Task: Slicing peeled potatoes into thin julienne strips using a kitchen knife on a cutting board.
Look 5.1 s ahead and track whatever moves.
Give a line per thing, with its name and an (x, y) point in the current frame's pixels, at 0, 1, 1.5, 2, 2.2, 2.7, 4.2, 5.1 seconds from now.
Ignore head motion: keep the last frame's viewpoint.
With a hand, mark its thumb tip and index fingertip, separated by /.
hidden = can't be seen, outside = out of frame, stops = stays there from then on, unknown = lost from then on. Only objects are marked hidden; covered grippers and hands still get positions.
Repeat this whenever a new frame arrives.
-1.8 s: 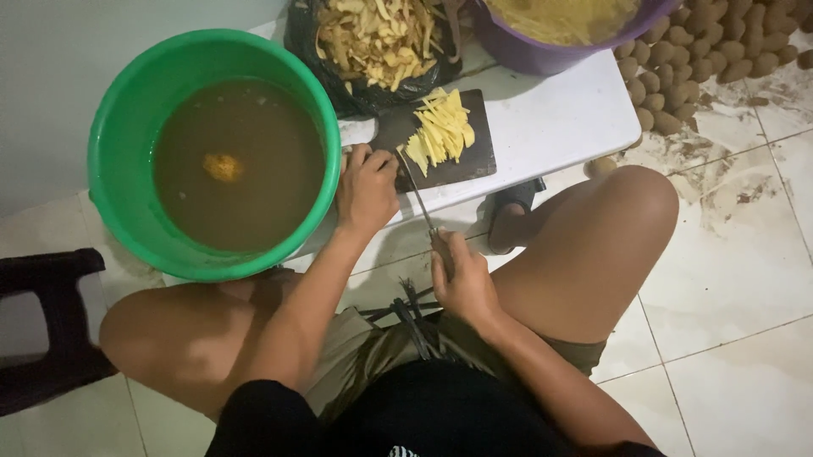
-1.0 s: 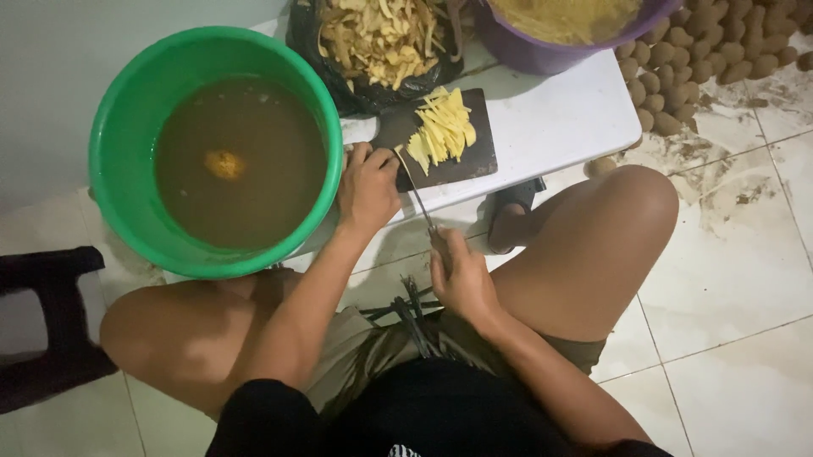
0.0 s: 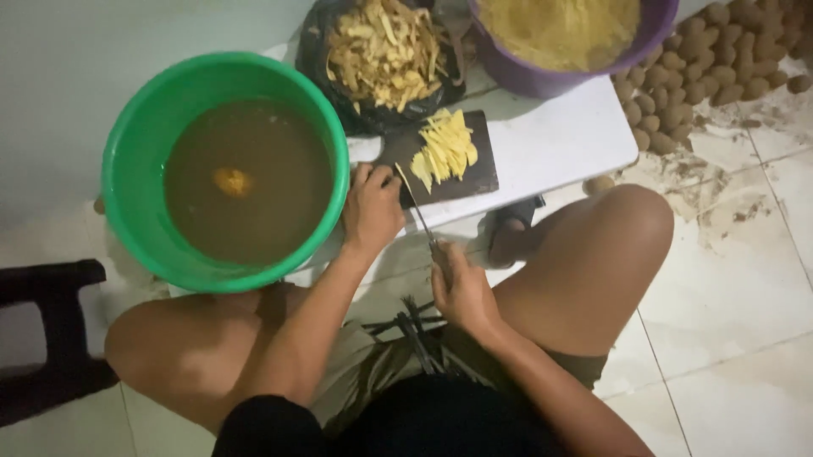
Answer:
kitchen knife: (423, 223) (426, 224) (424, 224) (425, 226) (428, 226) (447, 215) (427, 213) (506, 192)
peeled potato slice: (401, 176) (401, 176) (400, 176) (400, 177) (401, 179) (410, 161) hidden hidden
left hand: (394, 198)/(399, 182) (391, 186)/(393, 184) (391, 187)/(392, 184) (391, 185)/(392, 183) (391, 185)/(393, 186) (406, 183)/(405, 171) (380, 155)/(400, 129) (464, 161)/(476, 151)
right hand: (435, 269)/(438, 248) (440, 267)/(442, 249) (438, 267)/(441, 250) (439, 271)/(440, 254) (443, 270)/(447, 252) (455, 249)/(454, 232) (448, 253)/(447, 225) (511, 232)/(518, 209)

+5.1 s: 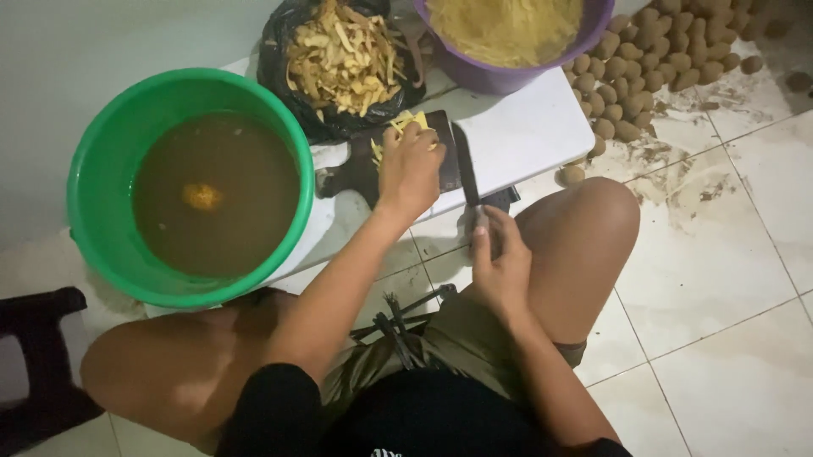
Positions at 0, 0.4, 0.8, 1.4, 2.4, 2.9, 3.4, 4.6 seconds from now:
kitchen knife: (471, 193) (467, 208) (461, 208) (470, 201) (471, 215) (468, 214) (466, 211) (485, 197)
left hand: (431, 165)/(442, 154) (400, 173)/(399, 157) (390, 174)/(387, 162) (386, 173)/(383, 161) (432, 186)/(436, 163) (446, 165)/(435, 161) (430, 169)/(432, 160) (440, 166)/(438, 163)
right hand: (480, 231)/(485, 208) (477, 248)/(482, 223) (475, 248)/(477, 224) (482, 245)/(486, 219) (491, 245)/(489, 235) (487, 246)/(489, 230) (488, 250)/(487, 230) (499, 239)/(498, 218)

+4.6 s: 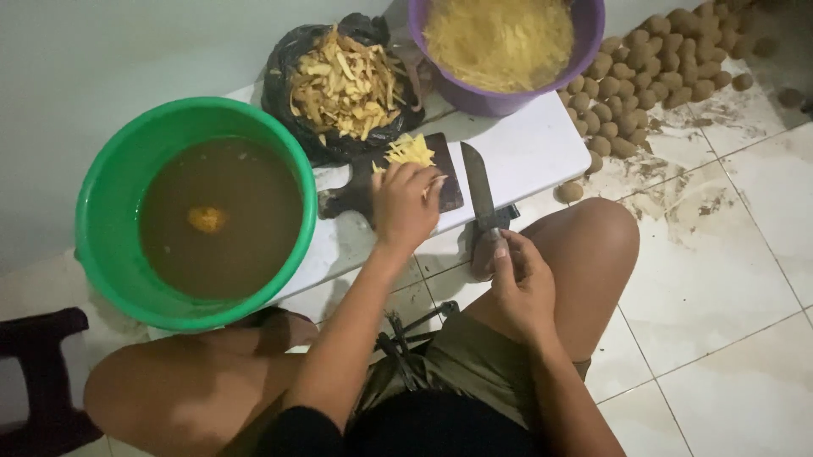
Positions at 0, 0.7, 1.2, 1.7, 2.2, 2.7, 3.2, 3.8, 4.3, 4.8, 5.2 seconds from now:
kitchen knife: (485, 211) (414, 236) (401, 247) (406, 244) (406, 246) (406, 245) (406, 240) (409, 243) (407, 239) stops
peeled potato slice: (432, 184) (374, 203) (372, 209) (378, 203) stops
left hand: (441, 181)/(439, 178) (371, 214)/(378, 209) (375, 215)/(376, 211) (374, 214)/(377, 209) (374, 210)/(378, 202) stops
right hand: (499, 252)/(498, 231) (441, 277)/(437, 251) (416, 291)/(417, 271) (423, 282)/(423, 258) (421, 282)/(420, 261) (421, 281)/(419, 263) (423, 278)/(422, 263) (429, 282)/(431, 269) (424, 280)/(423, 260) (422, 280)/(420, 258) (419, 274)/(417, 257)

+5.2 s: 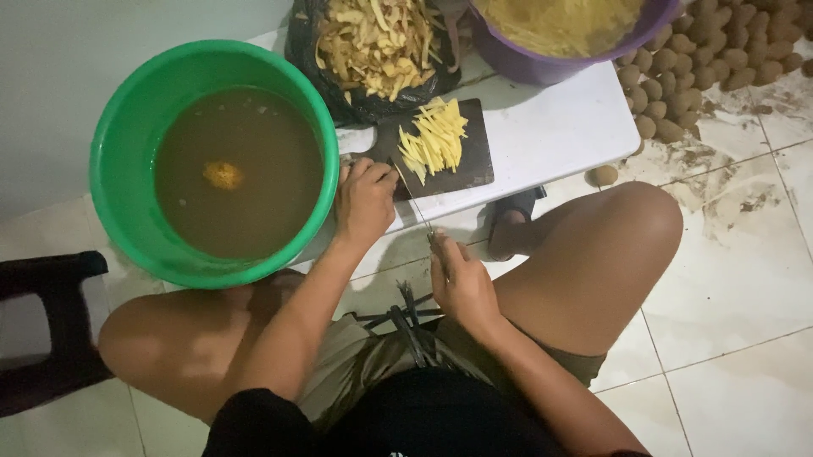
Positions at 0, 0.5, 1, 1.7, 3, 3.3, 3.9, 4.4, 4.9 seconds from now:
right hand: (435, 257)/(435, 239) (443, 264)/(446, 248) (439, 263)/(440, 243) (434, 257)/(431, 237) (434, 259)/(433, 240) (439, 264)/(437, 246) (441, 266)/(441, 250) (435, 262)/(434, 249) (447, 268)/(450, 251)

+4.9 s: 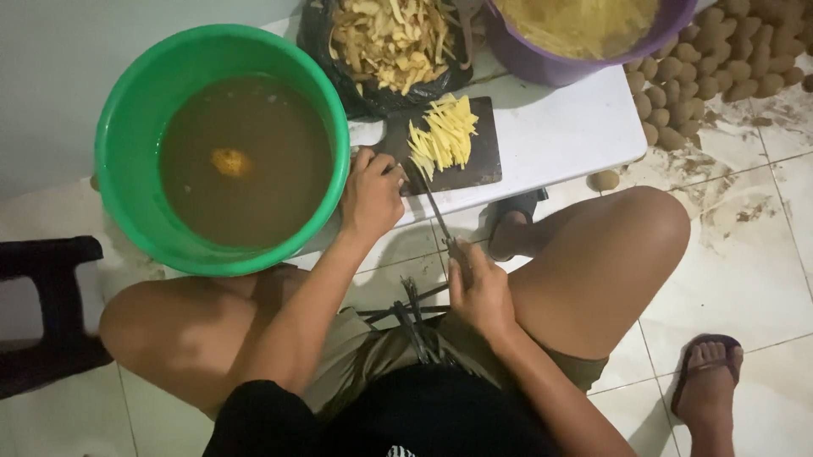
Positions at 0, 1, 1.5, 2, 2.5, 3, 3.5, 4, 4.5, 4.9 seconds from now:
left hand: (398, 179)/(402, 176) (396, 182)/(402, 176) (395, 178)/(397, 177) (394, 180)/(398, 174) (396, 178)/(398, 174) (395, 178)/(399, 172) (392, 180)/(399, 173) (394, 180)/(396, 172) (429, 190)/(418, 168) (435, 189)/(417, 161)
right hand: (453, 264)/(456, 247) (448, 265)/(450, 248) (451, 262)/(452, 248) (449, 262)/(449, 248) (449, 261)/(451, 244) (448, 261)/(449, 245) (439, 259)/(443, 243) (454, 249)/(455, 228) stops

